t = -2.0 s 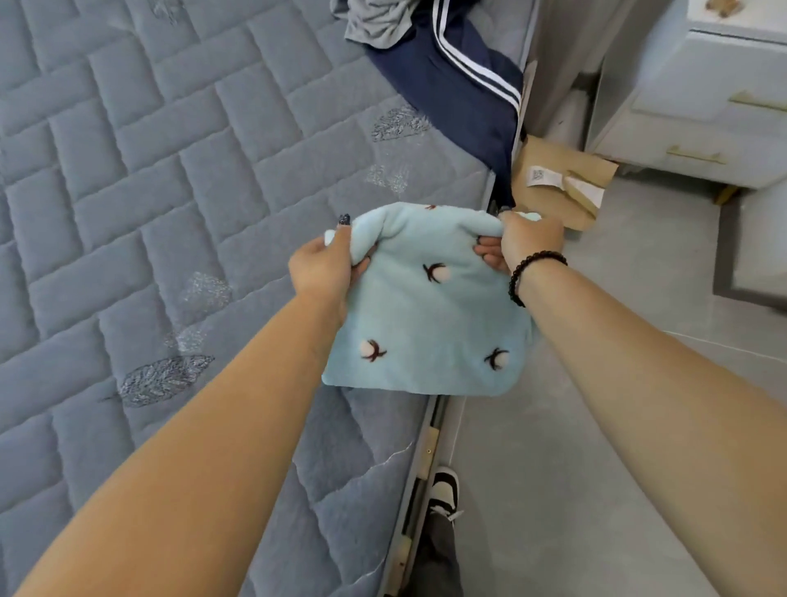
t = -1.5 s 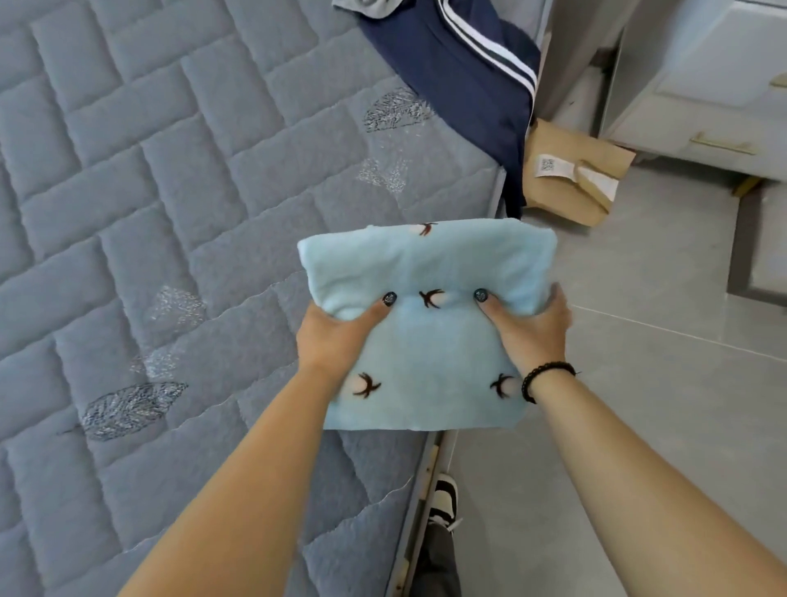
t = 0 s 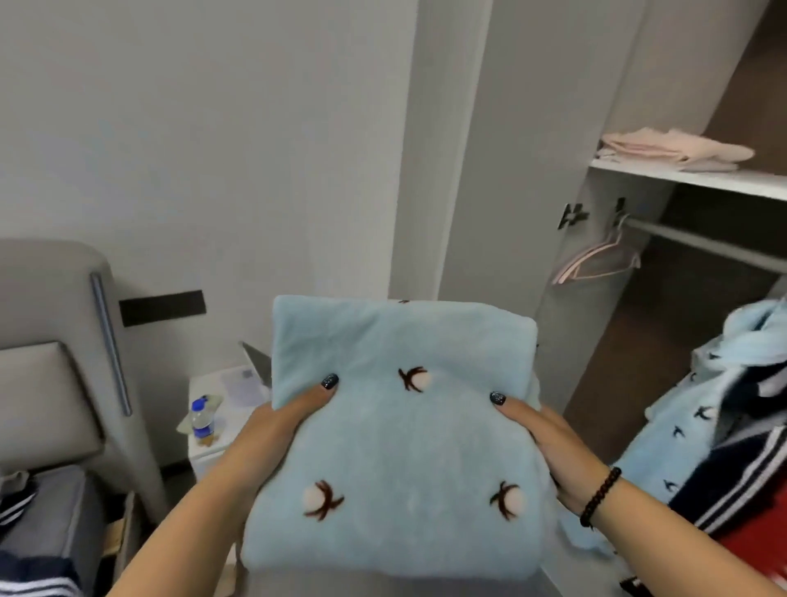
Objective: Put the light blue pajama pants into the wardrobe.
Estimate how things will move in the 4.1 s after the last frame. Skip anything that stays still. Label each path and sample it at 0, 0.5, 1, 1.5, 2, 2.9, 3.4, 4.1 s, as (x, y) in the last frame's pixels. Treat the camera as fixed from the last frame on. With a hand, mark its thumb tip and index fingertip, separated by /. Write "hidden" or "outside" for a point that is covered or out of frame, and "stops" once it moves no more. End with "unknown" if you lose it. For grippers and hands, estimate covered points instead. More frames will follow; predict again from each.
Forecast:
light blue pajama pants: (403, 437) (636, 274) (725, 172) outside outside outside outside outside
right hand: (491, 401)/(476, 395) (754, 241)/(725, 243) outside outside outside outside outside outside

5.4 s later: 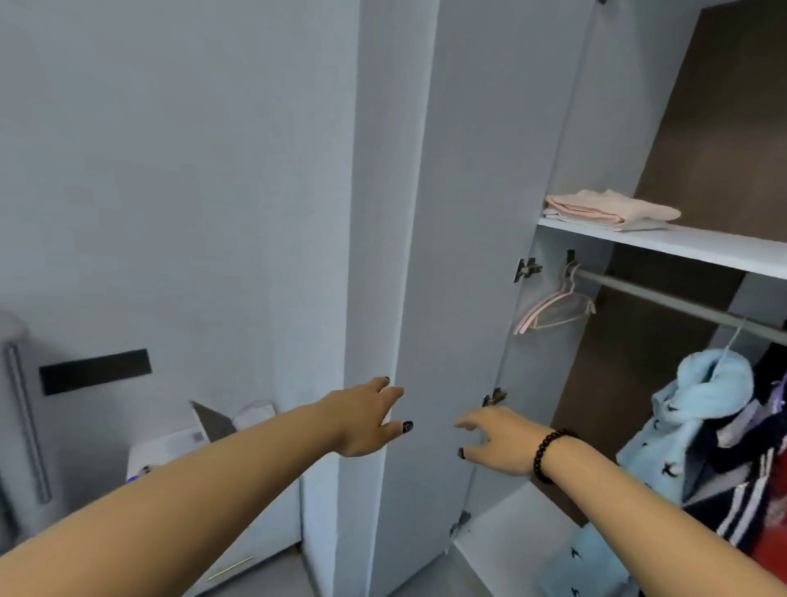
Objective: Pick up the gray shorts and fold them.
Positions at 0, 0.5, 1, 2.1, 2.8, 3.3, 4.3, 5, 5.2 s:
left hand: (411, 421)/(401, 382) (176, 505)/(181, 451) outside outside outside outside outside outside outside
right hand: (455, 448)/(452, 417) (247, 511)/(251, 478) outside outside outside outside outside outside outside

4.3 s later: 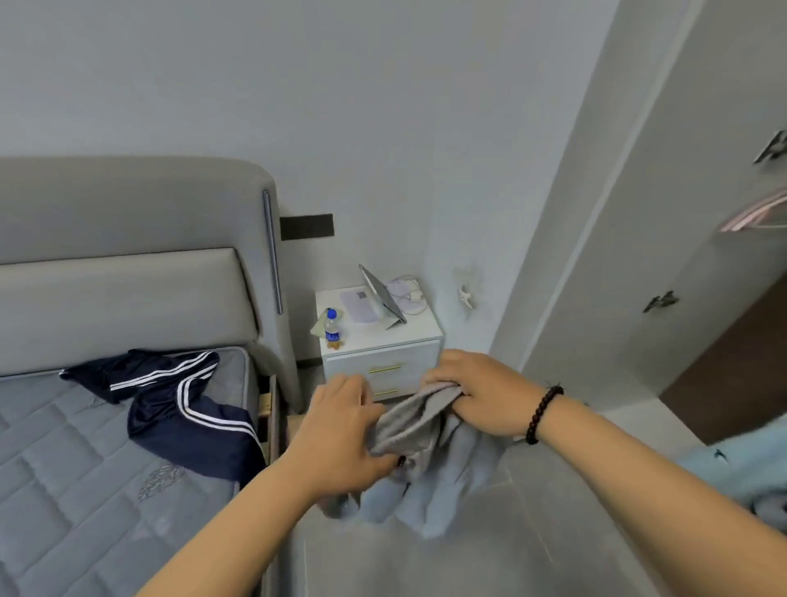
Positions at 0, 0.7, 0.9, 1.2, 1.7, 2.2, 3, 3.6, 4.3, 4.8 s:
gray shorts: (421, 462) (693, 548) (718, 524) (735, 495) (759, 512) (713, 519) (658, 537) (606, 541) (336, 509) (271, 481)
left hand: (397, 455)/(377, 437) (555, 384)/(597, 396) (622, 370)/(650, 356) (597, 375)/(618, 354) (581, 361)/(634, 373) (629, 433)/(590, 423) (775, 507)/(686, 453) (605, 444)/(570, 399) (294, 443)/(268, 416) (208, 452)/(189, 409)
right hand: (447, 393)/(417, 397) outside outside outside outside outside (706, 430)/(719, 420) (686, 516)/(732, 414) (422, 443)/(424, 415) (297, 413)/(305, 402)

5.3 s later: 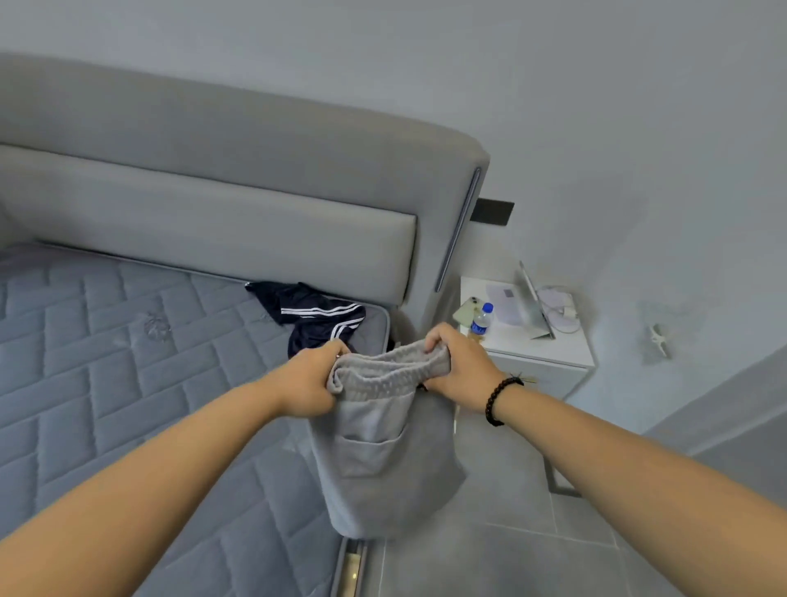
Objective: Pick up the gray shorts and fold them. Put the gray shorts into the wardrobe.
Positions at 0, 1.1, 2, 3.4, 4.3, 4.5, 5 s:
gray shorts: (384, 443) (259, 574) (260, 526) (770, 500) outside hidden hidden
left hand: (330, 393)/(347, 369) outside (229, 531)/(223, 543) (646, 406)/(642, 397) outside outside unknown
right hand: (425, 385)/(423, 355) outside (292, 502)/(330, 473) (763, 472)/(756, 465) outside unknown

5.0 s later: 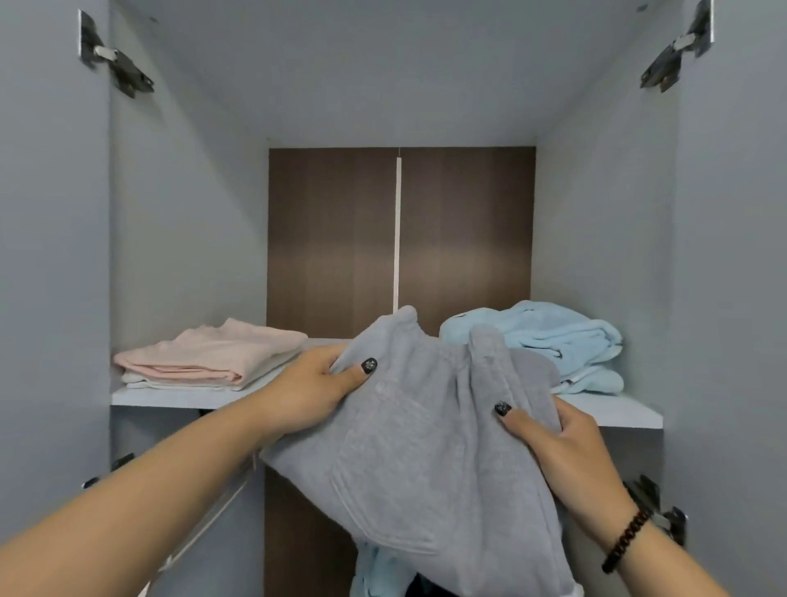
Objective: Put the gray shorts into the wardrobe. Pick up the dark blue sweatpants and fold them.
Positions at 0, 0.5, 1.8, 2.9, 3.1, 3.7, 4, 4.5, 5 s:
gray shorts: (430, 455) (450, 305) (515, 338) (540, 343) stops
left hand: (376, 356)/(384, 370) (432, 253)/(428, 257) (518, 315)/(520, 317) outside unknown
right hand: (498, 411)/(496, 402) (487, 292)/(509, 286) (516, 323)/(538, 313) (137, 581)/(167, 508) unknown

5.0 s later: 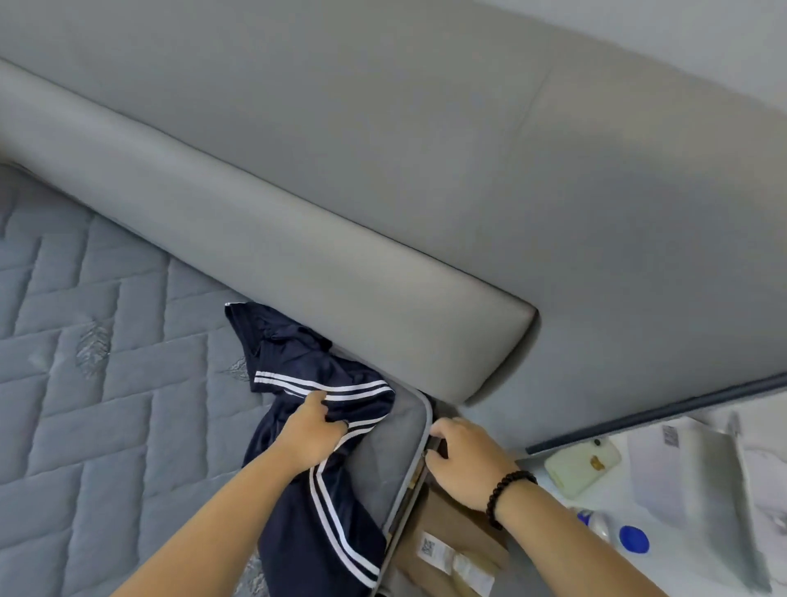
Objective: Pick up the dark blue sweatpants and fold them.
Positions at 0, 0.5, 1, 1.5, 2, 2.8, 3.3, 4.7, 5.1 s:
dark blue sweatpants with white stripes: (314, 455) (310, 427) (312, 429) (299, 564) hidden hidden hidden hidden hidden
left hand: (343, 426)/(329, 399) (292, 384)/(259, 369) (309, 391)/(287, 402) (347, 417)/(349, 470) unknown
right hand: (427, 444)/(425, 425) (379, 401)/(384, 399) (366, 418)/(373, 405) (363, 454)/(366, 400) unknown

